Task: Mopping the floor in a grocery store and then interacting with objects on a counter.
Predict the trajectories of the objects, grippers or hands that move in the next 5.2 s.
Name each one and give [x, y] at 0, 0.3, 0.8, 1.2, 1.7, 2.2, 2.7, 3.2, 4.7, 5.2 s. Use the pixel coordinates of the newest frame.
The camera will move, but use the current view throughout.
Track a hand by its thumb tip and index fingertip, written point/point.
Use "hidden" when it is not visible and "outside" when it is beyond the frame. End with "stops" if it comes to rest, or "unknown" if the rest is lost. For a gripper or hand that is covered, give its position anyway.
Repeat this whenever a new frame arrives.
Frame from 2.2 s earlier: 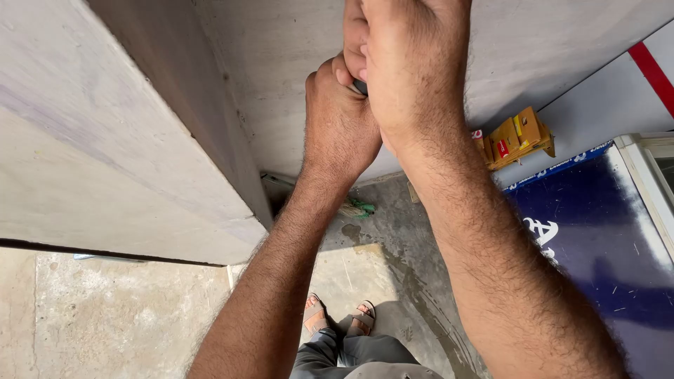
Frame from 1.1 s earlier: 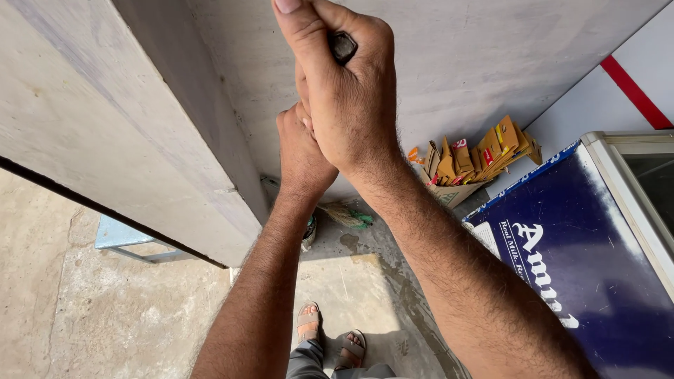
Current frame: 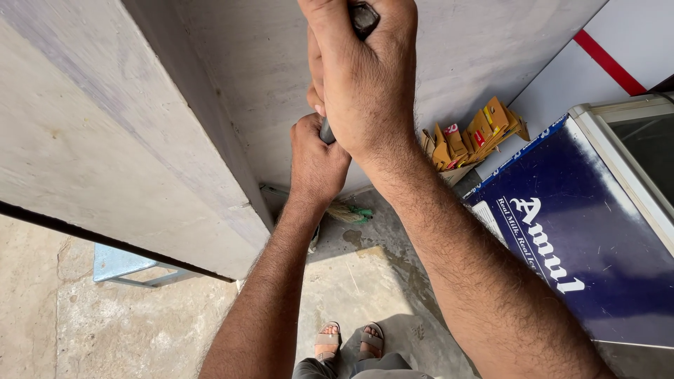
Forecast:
string mop with grey handle: [326, 133] [324, 140] [329, 125] [369, 126] [556, 153] outside outside outside outside outside
left hand: [360, 120]/[346, 141] [360, 125]/[342, 144] [368, 111]/[348, 135] [405, 121]/[386, 142] [597, 150]/[574, 172] outside outside outside outside outside
right hand: outside/[328, 59] outside/[312, 61] outside/[338, 58] outside/[398, 55] outside outside outside outside outside outside

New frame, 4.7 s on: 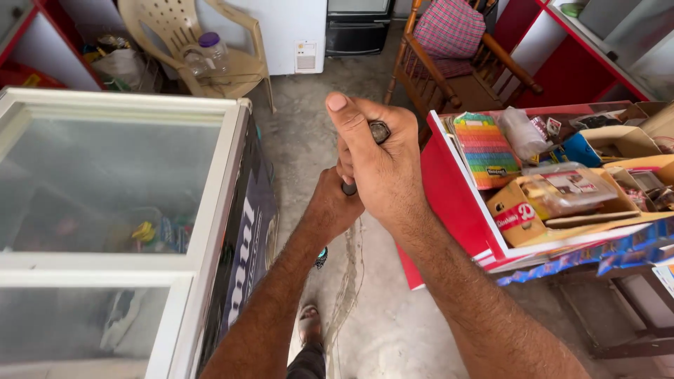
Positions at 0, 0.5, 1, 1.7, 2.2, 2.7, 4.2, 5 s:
string mop with grey handle: [347, 189] [322, 77] [335, 5] outside outside outside outside [281, 4]
left hand: [373, 190]/[367, 191] [352, 94]/[347, 97] [350, 28]/[349, 29] outside outside [323, 9]/[321, 10] [312, 4]/[312, 14] [289, 24]/[288, 32]
right hand: [337, 96]/[338, 144] outside/[312, 26] outside outside outside outside outside outside

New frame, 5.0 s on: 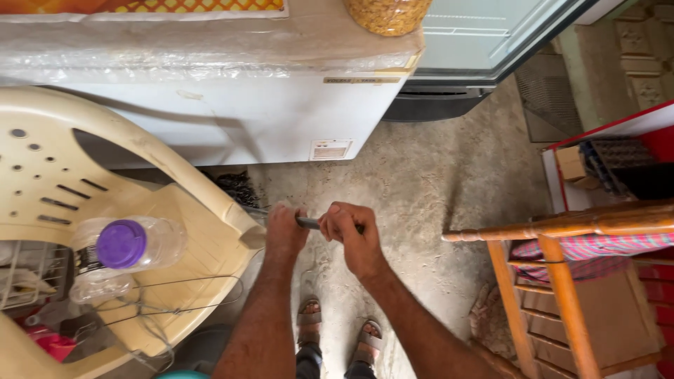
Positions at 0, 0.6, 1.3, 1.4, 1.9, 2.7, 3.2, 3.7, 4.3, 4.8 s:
string mop with grey handle: [286, 219] [352, 194] [358, 240] [361, 246] [412, 244] [387, 295] [470, 314] [360, 376] outside outside
left hand: [304, 208]/[301, 220] [380, 188]/[374, 201] [382, 227]/[378, 230] [386, 234]/[384, 233] [437, 233]/[429, 236] [421, 278]/[415, 278] [503, 303]/[495, 297] [385, 335]/[384, 337] [474, 361]/[469, 358] [359, 357]/[350, 354]
right hand: [336, 207]/[339, 237] [372, 173]/[385, 207] [375, 240]/[369, 259] [381, 256]/[381, 278] [501, 256]/[497, 284] [505, 287]/[513, 310] [616, 347]/[619, 375] outside outside outside

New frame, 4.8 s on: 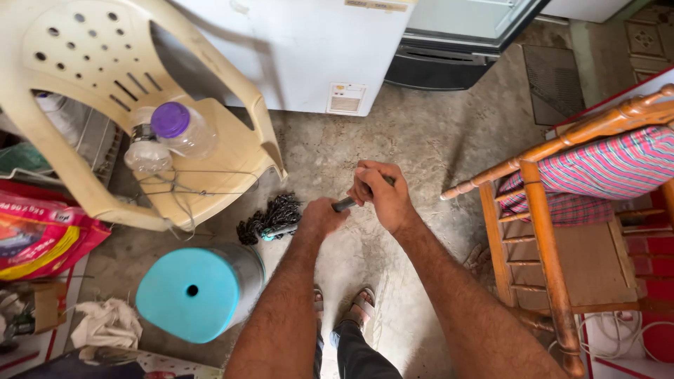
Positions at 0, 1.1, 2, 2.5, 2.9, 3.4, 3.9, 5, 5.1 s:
string mop with grey handle: [321, 214] [312, 200] [298, 205] [335, 171] [359, 117] [352, 81] [351, 71] [356, 63] [356, 63]
left hand: [347, 213]/[340, 215] [339, 191]/[334, 198] [325, 204]/[319, 209] [359, 143]/[357, 155] [385, 82]/[380, 99] [369, 25]/[361, 31] outside [258, 26]/[257, 29] [235, 37]/[234, 41]
right hand: [360, 169]/[369, 191] [306, 161]/[312, 187] [283, 176]/[292, 200] [342, 98]/[353, 123] [372, 7]/[372, 30] outside outside outside/[270, 2] [247, 10]/[248, 15]

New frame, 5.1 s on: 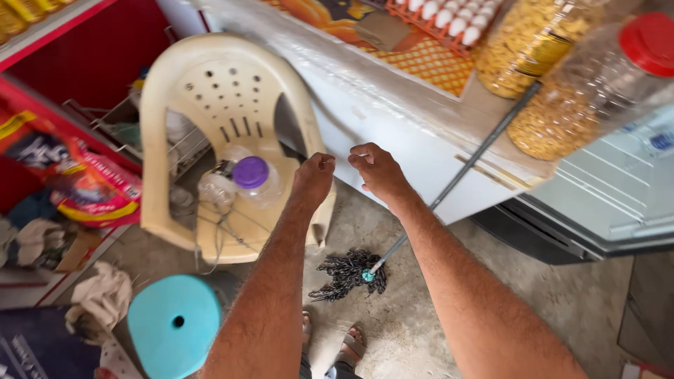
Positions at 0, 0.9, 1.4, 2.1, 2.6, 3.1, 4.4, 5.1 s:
clear jar with purple lid: [257, 180] [257, 180] [257, 180] [257, 180] [258, 178] [257, 175] [304, 111] [419, 79]
clear jar with black label: [220, 180] [220, 180] [220, 180] [220, 180] [225, 164] [217, 166] [235, 79] [358, 27]
left hand: [331, 162]/[330, 160] [180, 168]/[186, 170] [189, 159]/[194, 162] [224, 161]/[212, 152] [239, 175]/[212, 160] [233, 181]/[202, 176] [243, 106]/[215, 67] [359, 65]/[336, 12]
right hand: [351, 157]/[352, 154] [191, 174]/[199, 172] [186, 165]/[196, 159] [226, 173]/[227, 153] [244, 195]/[245, 160] [236, 185]/[247, 149] [250, 111]/[275, 52] [384, 68]/[425, 16]

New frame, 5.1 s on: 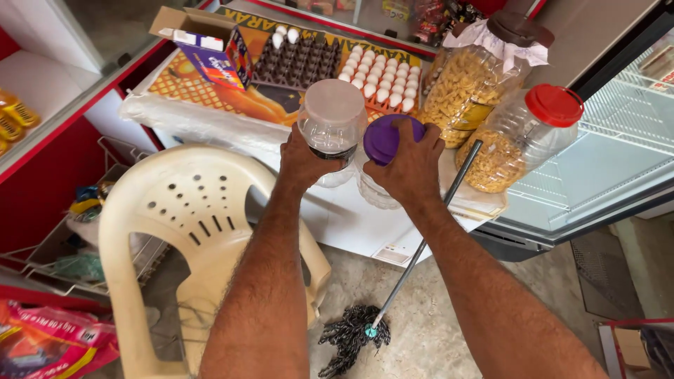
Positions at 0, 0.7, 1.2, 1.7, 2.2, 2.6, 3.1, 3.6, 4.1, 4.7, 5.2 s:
clear jar with purple lid: [390, 158] [388, 134] [394, 134] [384, 125] stops
clear jar with black label: [332, 132] [336, 106] [343, 121] [340, 110] stops
left hand: [345, 165]/[308, 122] [342, 131]/[315, 101] [337, 146]/[311, 118] [303, 158]/[275, 135] [210, 248]/[177, 234] [118, 356]/[89, 342] outside outside outside outside outside
right hand: [372, 167]/[398, 122] [369, 134]/[386, 100] [361, 140]/[388, 99] [318, 162]/[331, 116] [235, 266]/[233, 214] [147, 367]/[139, 308] outside outside outside outside outside

